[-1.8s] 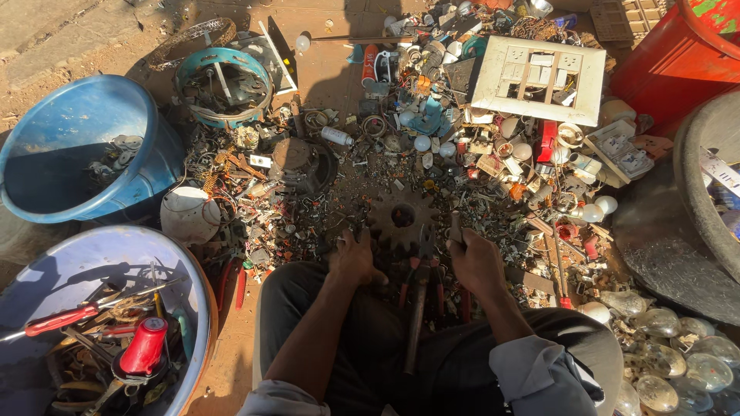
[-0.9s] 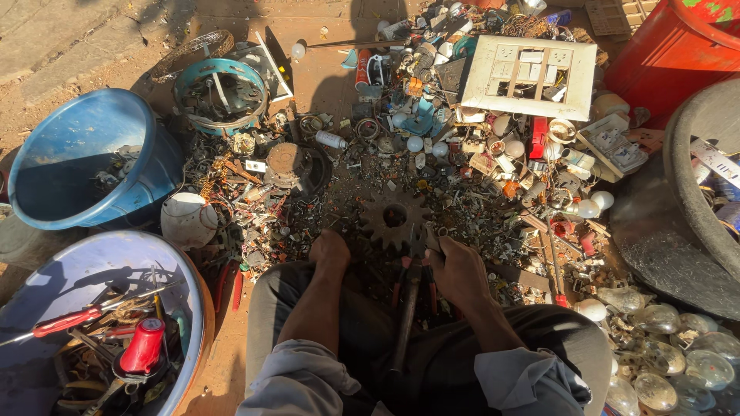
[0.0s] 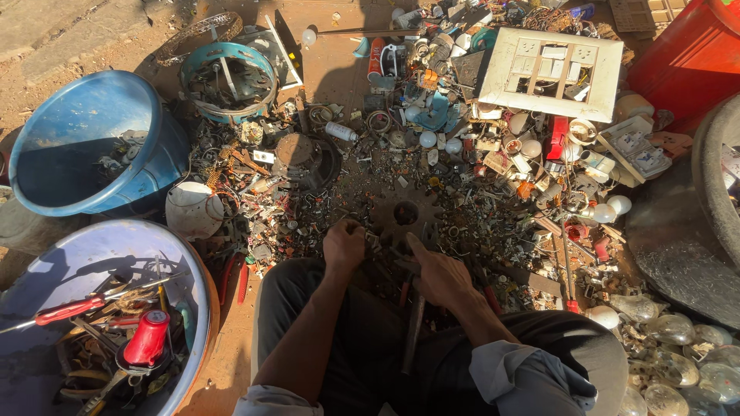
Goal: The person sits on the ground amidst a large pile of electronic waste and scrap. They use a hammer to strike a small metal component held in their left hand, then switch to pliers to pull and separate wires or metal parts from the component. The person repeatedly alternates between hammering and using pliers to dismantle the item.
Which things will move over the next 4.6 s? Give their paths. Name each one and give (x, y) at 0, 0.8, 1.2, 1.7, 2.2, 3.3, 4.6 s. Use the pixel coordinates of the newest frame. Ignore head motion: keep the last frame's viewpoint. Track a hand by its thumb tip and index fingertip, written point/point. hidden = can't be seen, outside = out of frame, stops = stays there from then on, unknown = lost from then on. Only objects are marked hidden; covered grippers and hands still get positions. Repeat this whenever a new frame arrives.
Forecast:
small cylindrical metal fitting: (407, 263) (427, 245) (425, 241) (454, 225) hidden (448, 194) (418, 241)
left hand: (361, 228)/(358, 225) (339, 261)/(357, 264) (325, 226)/(325, 220) (292, 235)/(291, 228) (404, 217)/(399, 212) (415, 199)/(421, 199) (416, 236)/(425, 231)
right hand: (426, 276)/(411, 233) (419, 259)/(431, 219) (419, 258)/(428, 221) (448, 242)/(463, 210) (481, 268)/(490, 259) (463, 195)/(460, 186) (410, 246)/(413, 234)

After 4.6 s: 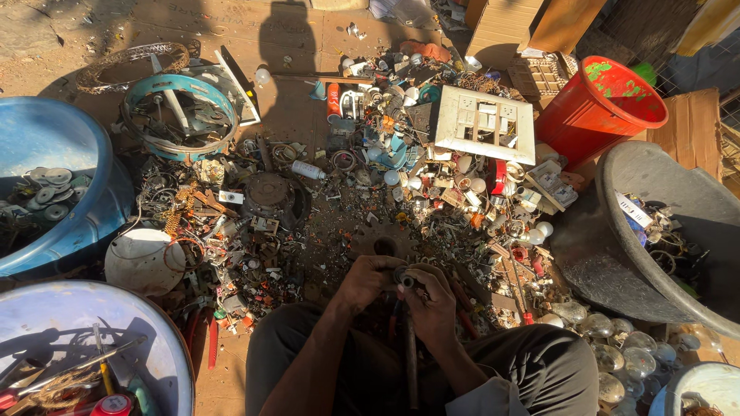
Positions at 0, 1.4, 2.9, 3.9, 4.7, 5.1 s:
steel hammer with dark handle: (410, 352) (410, 352) (410, 352) (441, 322) (393, 265) (458, 276)
small cylindrical metal fitting: (407, 281) hidden (398, 267) (363, 256) (367, 259) (370, 259)
red-handled pliers: hidden hidden hidden (436, 280) (425, 255) (425, 255)
left hand: (403, 276)/(409, 269) (320, 219)/(304, 200) (395, 274)/(397, 260) (363, 265)/(356, 254) (358, 270)/(354, 263) (364, 266)/(359, 265)
right hand: (402, 286)/(404, 275) (357, 228)/(355, 223) (401, 270)/(406, 262) (435, 304)/(435, 309) (389, 290)/(403, 297) (436, 292)/(429, 281)

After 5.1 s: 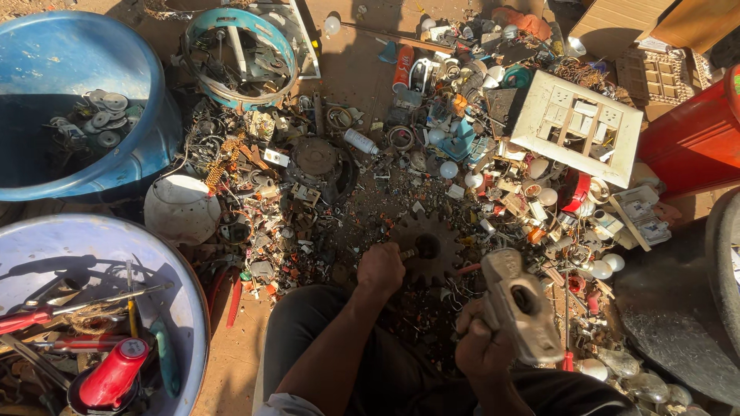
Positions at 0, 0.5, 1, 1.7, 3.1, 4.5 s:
steel hammer with dark handle: (511, 312) (560, 326) (558, 308) (645, 364) (427, 274) (458, 274)
right hand: (478, 317)/(470, 302) (506, 328)/(485, 316) (507, 312)/(490, 311) (547, 354)/(539, 326) (430, 295)/(444, 302) (452, 296)/(444, 309)

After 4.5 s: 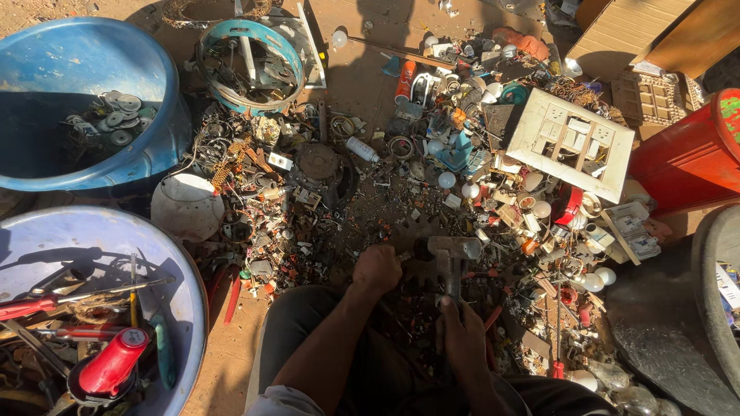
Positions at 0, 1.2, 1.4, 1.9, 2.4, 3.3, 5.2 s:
steel hammer with dark handle: (452, 277) (464, 274) (436, 281) (444, 291) stops
small cylindrical metal fitting: (402, 257) (398, 257) (397, 262) (385, 256) (387, 248) (419, 271) (406, 267)
left hand: (397, 260)/(388, 260) (392, 263)/(383, 267) (391, 265)/(380, 262) (380, 259)/(375, 254) (381, 250)/(378, 241) (408, 272)/(412, 260) (400, 270)/(399, 262)
right hand: (446, 299)/(438, 312) (443, 303)/(439, 302) (436, 300)/(431, 316) (423, 300)/(432, 308) (403, 263)/(406, 243) (446, 279)/(435, 275) unknown

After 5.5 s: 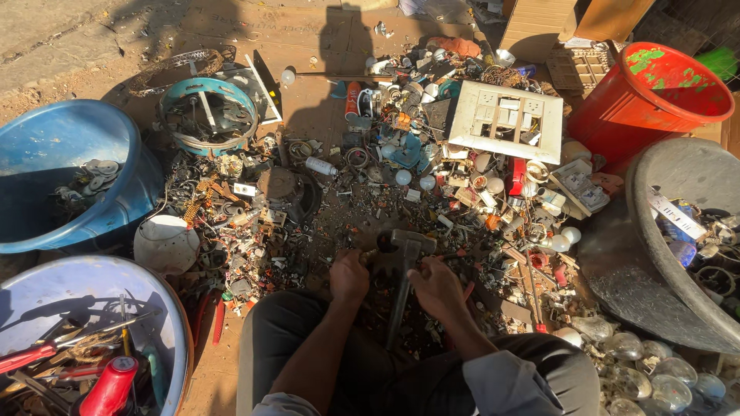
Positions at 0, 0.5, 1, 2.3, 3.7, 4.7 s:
steel hammer with dark handle: (405, 280) (412, 251) (401, 251) (413, 258) (386, 268) (386, 259)
left hand: (361, 260)/(359, 251) (366, 260)/(365, 259) (367, 261)/(366, 261) (368, 263)/(366, 262) (363, 264)/(362, 256) (364, 274)/(362, 258)
right hand: (417, 277)/(428, 273) (408, 271)/(414, 261) (401, 279)/(410, 255) (405, 282)/(403, 269) (391, 282)/(400, 269) (394, 286)/(399, 270)

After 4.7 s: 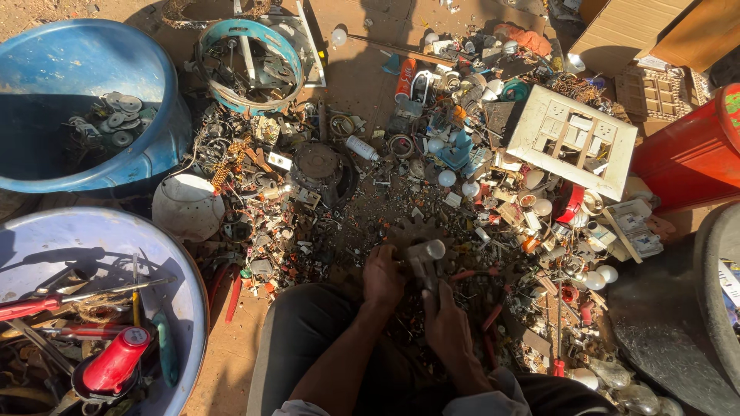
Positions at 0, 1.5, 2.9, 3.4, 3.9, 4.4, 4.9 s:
steel hammer with dark handle: (429, 275) (473, 274) (426, 335) (418, 357) stops
small cylindrical metal fitting: (399, 262) (402, 263) (422, 269) (438, 314) (439, 323) (430, 310) (411, 290)
left hand: (393, 279)/(394, 262) (399, 264)/(396, 257) (414, 272)/(417, 266) (429, 312)/(434, 302) (435, 316)/(434, 316) (428, 303)/(426, 305) (408, 274)/(401, 286)
right hand: (431, 305)/(437, 287) (467, 298)/(461, 283) (412, 342)/(413, 356) (448, 325)/(450, 308) (453, 327)/(443, 318) (449, 312)/(440, 309) (488, 295)/(492, 302)

